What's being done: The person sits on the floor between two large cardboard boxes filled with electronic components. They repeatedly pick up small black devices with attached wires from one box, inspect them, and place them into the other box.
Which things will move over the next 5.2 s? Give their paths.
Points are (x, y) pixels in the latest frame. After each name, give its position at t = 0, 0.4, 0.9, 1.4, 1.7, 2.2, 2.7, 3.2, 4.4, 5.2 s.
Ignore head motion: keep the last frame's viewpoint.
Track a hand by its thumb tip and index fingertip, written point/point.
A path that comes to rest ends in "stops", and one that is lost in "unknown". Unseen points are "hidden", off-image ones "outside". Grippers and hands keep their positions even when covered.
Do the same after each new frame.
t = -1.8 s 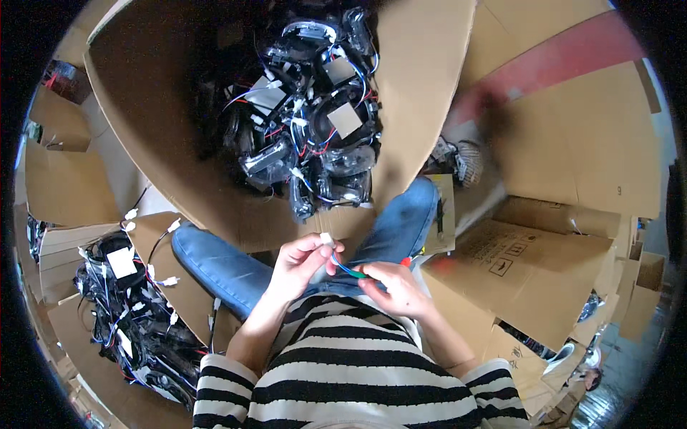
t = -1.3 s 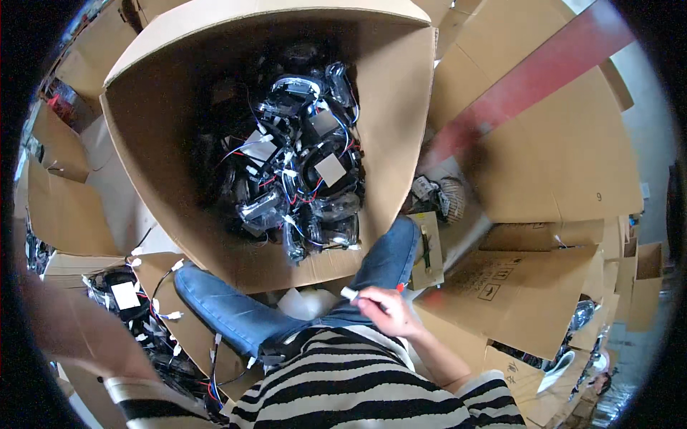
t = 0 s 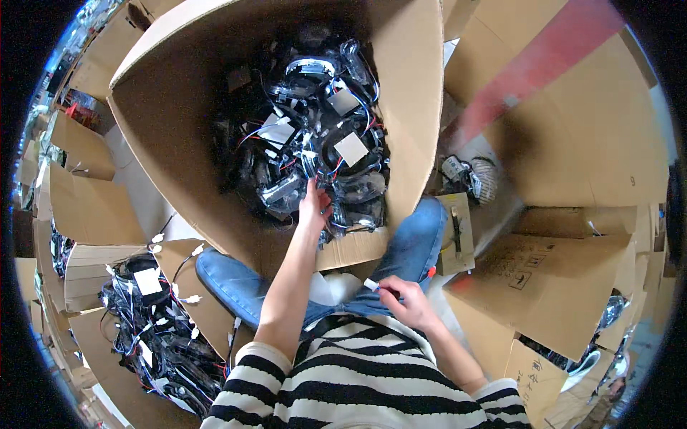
white test plug with blue-green lead: (371, 285) (365, 288) (365, 312) (367, 296) (363, 288) (379, 299) (361, 312) (368, 309) (373, 320) (376, 303)
black wired lamp with clear lens: (318, 172) (327, 143) (345, 274) (313, 252) (315, 262) (318, 266) (326, 266) (309, 265) (131, 290) (131, 290)
black wired lamp with clear lens: (311, 221) (311, 221) (311, 221) (311, 221) (311, 221) (311, 221) (311, 221) (311, 221) (311, 221) (294, 223)
left hand: (312, 178)/(324, 191) (327, 148)/(332, 145) (321, 255)/(337, 253) (335, 285)/(342, 267) (333, 284)/(338, 266) (325, 295)/(329, 272) (327, 299)/(328, 292) (331, 315)/(333, 305) (333, 240)/(336, 226) (341, 228)/(336, 225)
right hand: (382, 293)/(379, 290) (375, 295)/(373, 291) (378, 313)/(376, 308) (373, 297)/(373, 300) (370, 292)/(372, 295) (389, 299)/(387, 297) (369, 312)/(369, 313) (378, 310)/(382, 310) (383, 320)/(383, 316) (385, 303)/(383, 301)

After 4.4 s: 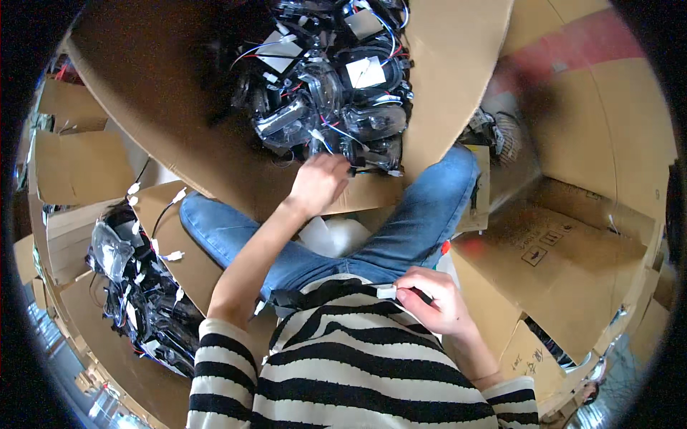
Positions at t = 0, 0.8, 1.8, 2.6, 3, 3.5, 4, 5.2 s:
white test plug with blue-green lead: (386, 293) (389, 267) hidden (363, 289) (374, 278) (380, 268) (409, 284) (398, 281)
black wired lamp with clear lens: (325, 148) (289, 160) (244, 338) (223, 262) (272, 228) (282, 232) (301, 226) (112, 313)
left hand: (342, 183)/(346, 166) (351, 168)/(346, 164) (275, 244)/(278, 234) (327, 275)/(334, 260) (336, 272)/(341, 252) (347, 271)/(351, 250) (342, 270)/(349, 265) (96, 376)/(88, 374)
right hand: (398, 294)/(399, 290) (400, 269)/(398, 266) (383, 249)/(381, 245) (372, 288)/(370, 281) (385, 279)/(386, 277) (394, 268)/(397, 268) (421, 283)/(420, 282) (411, 280)/(414, 281)

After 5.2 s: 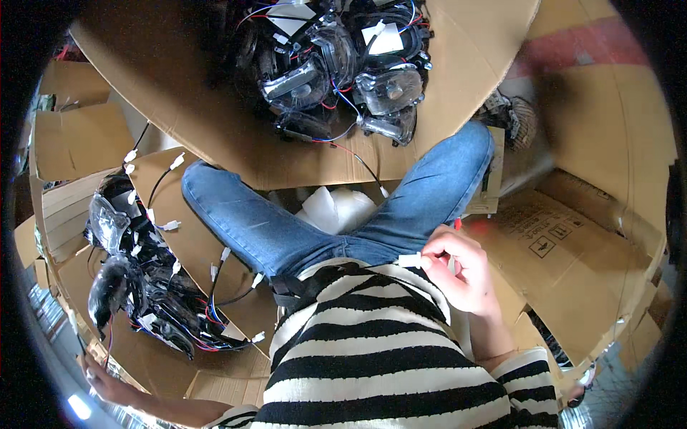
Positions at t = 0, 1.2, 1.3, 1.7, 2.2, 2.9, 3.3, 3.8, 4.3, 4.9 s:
white test plug with blue-green lead: (409, 261) (380, 257) (378, 257) (364, 253) (369, 233) (409, 252) (404, 241) (432, 247) (393, 252) (390, 244)
black wired lamp with clear lens: (107, 290) (107, 268) stops
black wired lamp with clear lens: (304, 127) (297, 132) (301, 127) (344, 181) (320, 173) (323, 180) (340, 192) (253, 211) (148, 269) (148, 269)
left hand: (91, 357)/(83, 356) (330, 157)/(330, 144) (328, 157)/(325, 136) (343, 220)/(350, 187) (338, 221)/(353, 191) (333, 225)/(341, 215) (335, 234)/(344, 224) (124, 303)/(128, 283) (225, 154)/(220, 128) (321, 157)/(321, 148)
right hand: (423, 261)/(426, 261) (397, 260)/(398, 257) (395, 257)/(396, 255) (380, 257)/(381, 252) (381, 235)/(387, 238) (422, 254)/(422, 253) (417, 249)/(420, 248) (442, 252)/(443, 249) (409, 256)/(410, 251) (406, 246)/(405, 242)

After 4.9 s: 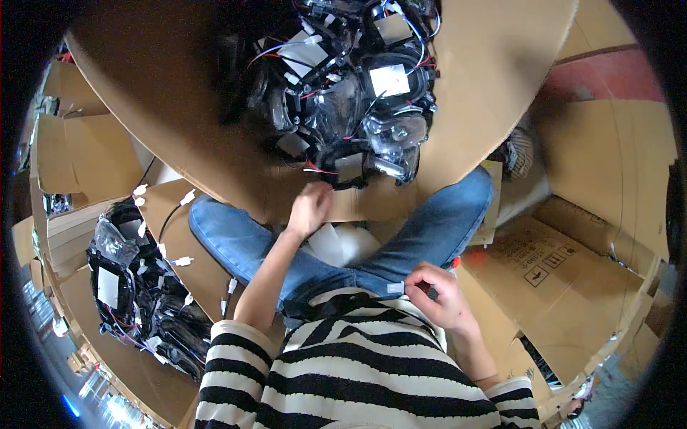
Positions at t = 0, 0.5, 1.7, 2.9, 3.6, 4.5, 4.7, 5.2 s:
white test plug with blue-green lead: (395, 289) (393, 282) (398, 296) (392, 304) (394, 297) (432, 298) (423, 304) (416, 295)
black wired lamp with clear lens: (346, 166) (351, 167) (330, 239) (356, 239) (356, 242) (347, 222) (344, 225) (344, 234)
left hand: (328, 196)/(327, 187) (331, 177)/(338, 186) (334, 237)/(357, 233) (353, 297)/(360, 300) (361, 298)/(365, 303) (341, 282)/(346, 278) (343, 291)/(348, 289) (346, 291)/(348, 292)
right hand: (409, 290)/(409, 287) (407, 282)/(408, 281) (409, 298)/(411, 295) (404, 306)/(407, 299) (410, 296)/(414, 291) (445, 302)/(446, 303) (439, 306)/(440, 305) (431, 299)/(434, 301)

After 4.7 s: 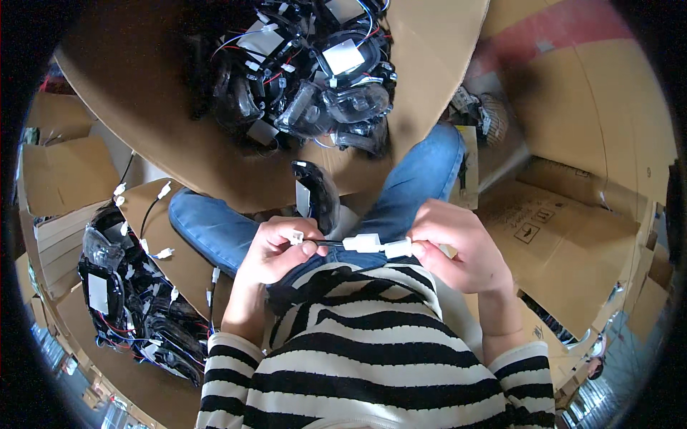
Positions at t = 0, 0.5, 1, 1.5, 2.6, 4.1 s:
white test plug with blue-green lead: (397, 249) (390, 242) (389, 269) (382, 276) (351, 274) (342, 229)
black wired lamp with clear lens: (316, 195) (316, 204) (112, 305) (112, 290) stops
open cardboard box with creased flaps: (133, 293) (133, 293) (133, 293) (133, 293) (133, 293) (153, 301)
left hand: (315, 250)/(320, 248) (317, 249)/(321, 251) (92, 363)/(84, 350) unknown
right hand: (415, 248)/(416, 247) (407, 245)/(410, 246) (402, 269)/(406, 269) (393, 274)/(396, 278) (361, 273)/(365, 278) (352, 229)/(356, 236)

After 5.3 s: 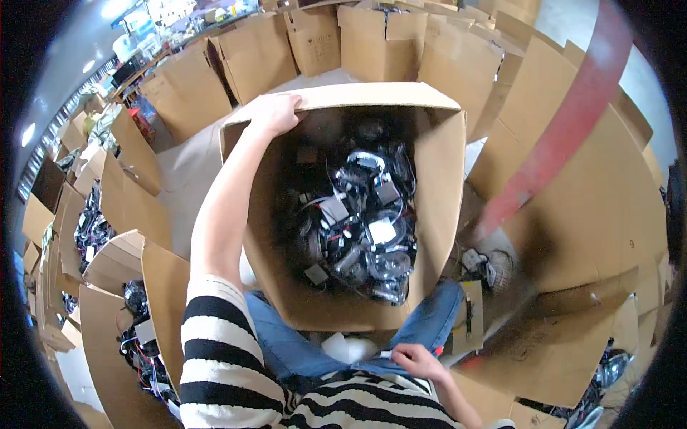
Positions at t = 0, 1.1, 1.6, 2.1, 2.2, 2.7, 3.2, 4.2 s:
white test plug with blue-green lead: (386, 355) (367, 377) (357, 379) (363, 376) (364, 376) (372, 358) (378, 349) (395, 347)
black wired lamp with clear lens: hidden (336, 312) (340, 320) (349, 332) (340, 333) (344, 320) (342, 321) (314, 343)
large open cardboard box of lamps: (346, 206) (345, 249) stops
left hand: (297, 116)/(297, 105) (308, 257)/(310, 256) (336, 313)/(332, 315) (341, 327)/(349, 326) (344, 331)/(352, 330) (349, 343)/(353, 336) (349, 346)/(353, 334) (359, 336)/(364, 325)
right hand: (394, 355)/(394, 360) (375, 381)/(375, 381) (365, 382)/(365, 381) (371, 379)/(372, 375) (372, 378)/(373, 374) (380, 359)/(380, 359) (380, 349)/(382, 352) (399, 348)/(397, 346)

